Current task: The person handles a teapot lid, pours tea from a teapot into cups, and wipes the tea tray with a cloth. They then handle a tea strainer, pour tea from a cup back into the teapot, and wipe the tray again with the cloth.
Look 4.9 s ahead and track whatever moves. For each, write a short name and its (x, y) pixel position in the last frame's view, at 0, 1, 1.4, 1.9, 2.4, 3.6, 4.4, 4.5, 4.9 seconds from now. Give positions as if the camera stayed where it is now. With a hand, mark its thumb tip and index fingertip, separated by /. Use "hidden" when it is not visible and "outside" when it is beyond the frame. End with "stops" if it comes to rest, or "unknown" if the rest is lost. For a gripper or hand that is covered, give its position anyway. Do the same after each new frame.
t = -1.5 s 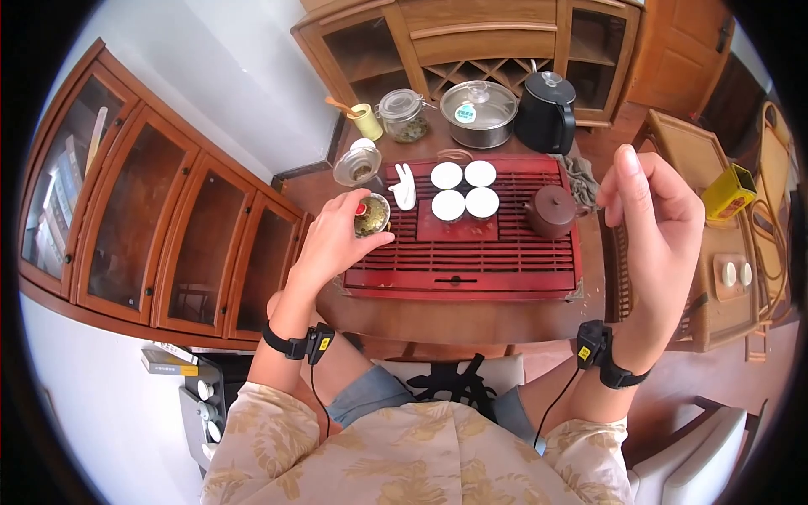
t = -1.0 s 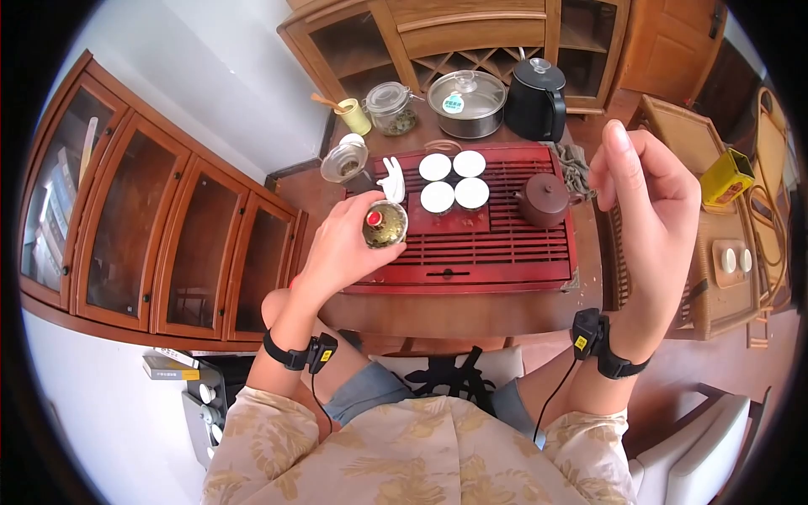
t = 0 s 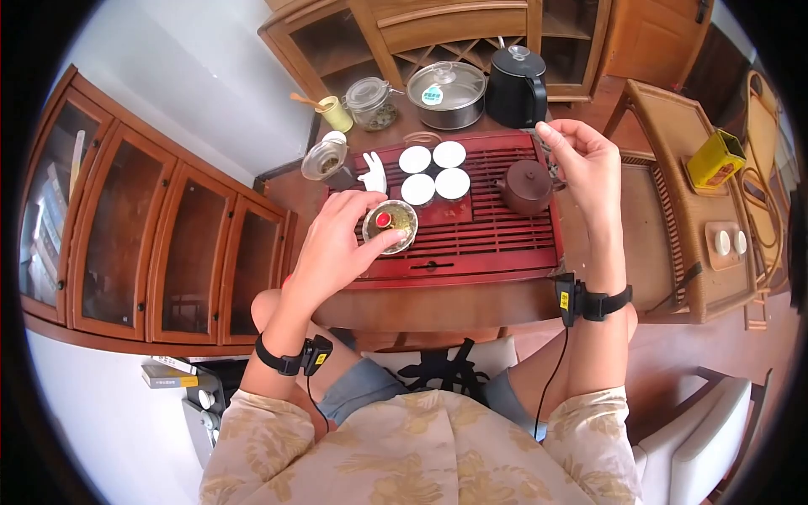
left hand: (399, 235)/(384, 201) (375, 221)/(370, 208) (383, 230)/(378, 216) (395, 221)/(389, 204) (382, 223)/(376, 210) (376, 224)/(370, 211) (396, 211)/(386, 200) (389, 211)/(378, 202) (390, 235)/(380, 224)
right hand: (542, 124)/(541, 132) (549, 110)/(539, 134) stops

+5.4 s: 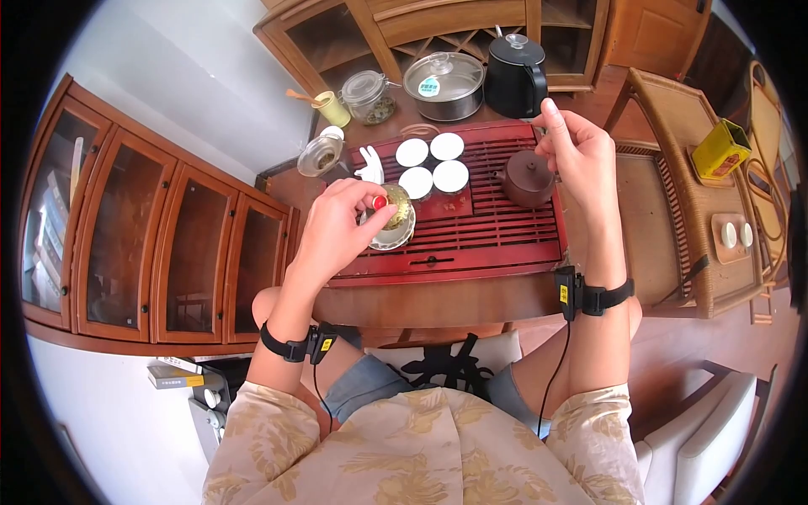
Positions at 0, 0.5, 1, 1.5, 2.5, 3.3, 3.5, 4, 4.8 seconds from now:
gaiwan lid with red knob: (388, 207) (380, 224) (392, 213) (379, 218) (383, 213) (392, 207) (388, 205) (388, 222) (389, 208)
left hand: (393, 210)/(380, 200) (388, 224)/(377, 214) (394, 219)/(385, 204) (386, 221)/(376, 210) (384, 224)/(383, 208) (390, 219)/(385, 202) (388, 219)/(386, 203) stops

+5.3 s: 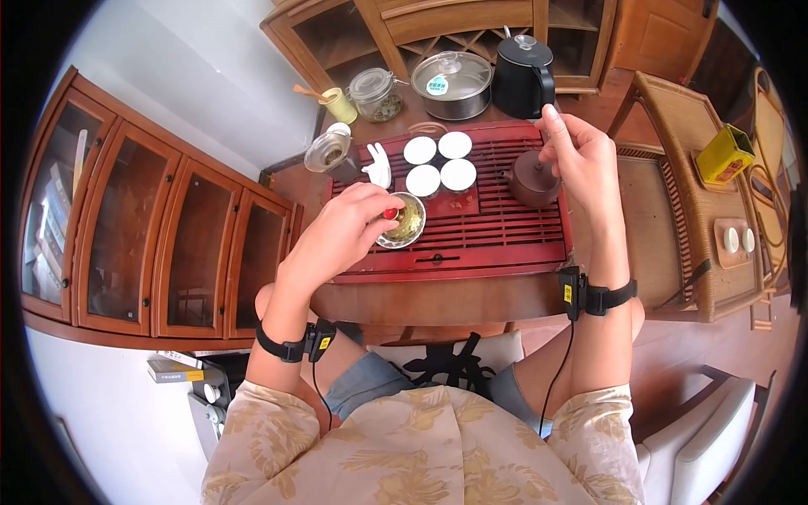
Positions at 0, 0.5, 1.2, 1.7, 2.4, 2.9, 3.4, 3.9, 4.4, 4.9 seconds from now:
left hand: (392, 224)/(400, 203) (392, 225)/(387, 211) (388, 227)/(390, 216) (388, 233)/(391, 223) (393, 226)/(393, 203) (391, 223)/(385, 207) (394, 226)/(389, 211) (397, 224)/(390, 211) (408, 220)/(401, 202) (393, 219)/(391, 202)

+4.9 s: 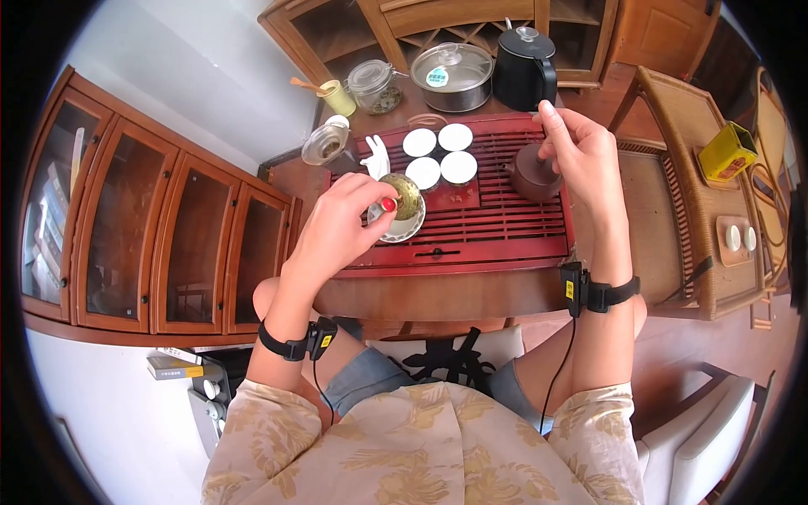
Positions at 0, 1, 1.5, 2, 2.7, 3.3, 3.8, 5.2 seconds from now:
patterned gaiwan bowl: (399, 217) (399, 217) (399, 217) (399, 217) (399, 217) (399, 217) (399, 217) (382, 194)
gaiwan lid with red knob: (396, 199) (394, 198) (400, 208) (395, 212) (397, 212) (395, 211) (394, 211) (376, 189)
left hand: (392, 213)/(390, 195) (393, 211)/(390, 194) (396, 215)/(392, 199) (394, 217)/(391, 202) (419, 253)/(399, 188) (396, 220)/(397, 193) (411, 240)/(392, 194) (394, 212)/(373, 180)

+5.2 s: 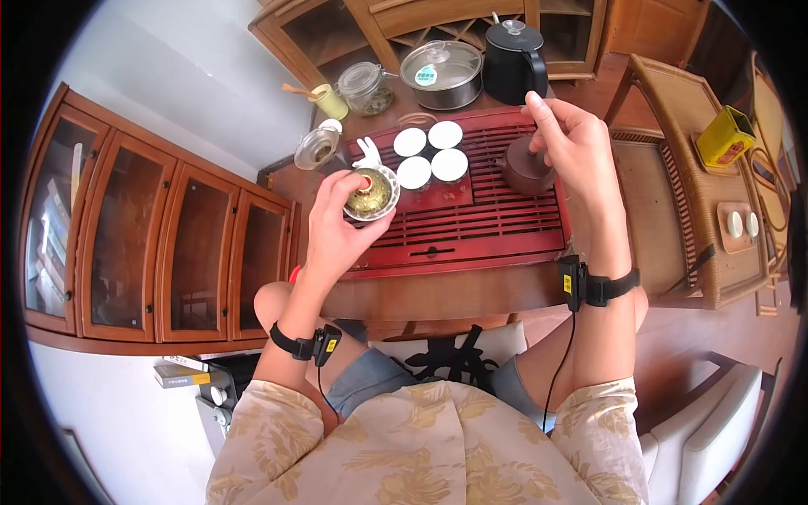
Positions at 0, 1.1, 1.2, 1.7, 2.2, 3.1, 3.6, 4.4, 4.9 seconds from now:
patterned gaiwan bowl: (371, 196) (372, 156) (373, 153) (372, 145) (366, 130) (373, 116) (373, 112) (383, 110) (415, 132)
gaiwan lid with red knob: (367, 191) (368, 153) (368, 151) (368, 142) (362, 124) (368, 115) (368, 110) (377, 106) (412, 131)
left hand: (387, 213)/(363, 182) (375, 182)/(378, 143) (374, 180)/(377, 141) (376, 169)/(370, 131) (384, 148)/(362, 116) (373, 141)/(381, 103) (371, 138)/(382, 100) (401, 129)/(379, 98) (409, 165)/(423, 125)

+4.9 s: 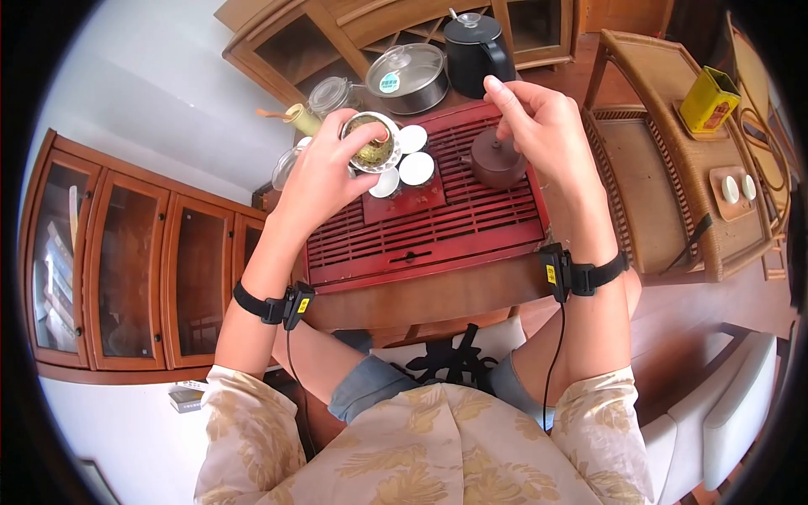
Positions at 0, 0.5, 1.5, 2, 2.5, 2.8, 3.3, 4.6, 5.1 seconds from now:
patterned gaiwan bowl: (371, 143) (377, 142) (381, 136) (382, 135) stops
gaiwan lid with red knob: (371, 141) (376, 139) (381, 132) stops
left hand: (373, 175)/(380, 134) (376, 174)/(391, 137) (371, 165)/(400, 129) (372, 164)/(403, 129) (374, 165)/(404, 128) (374, 165)/(405, 129) (373, 164)/(404, 128) stops

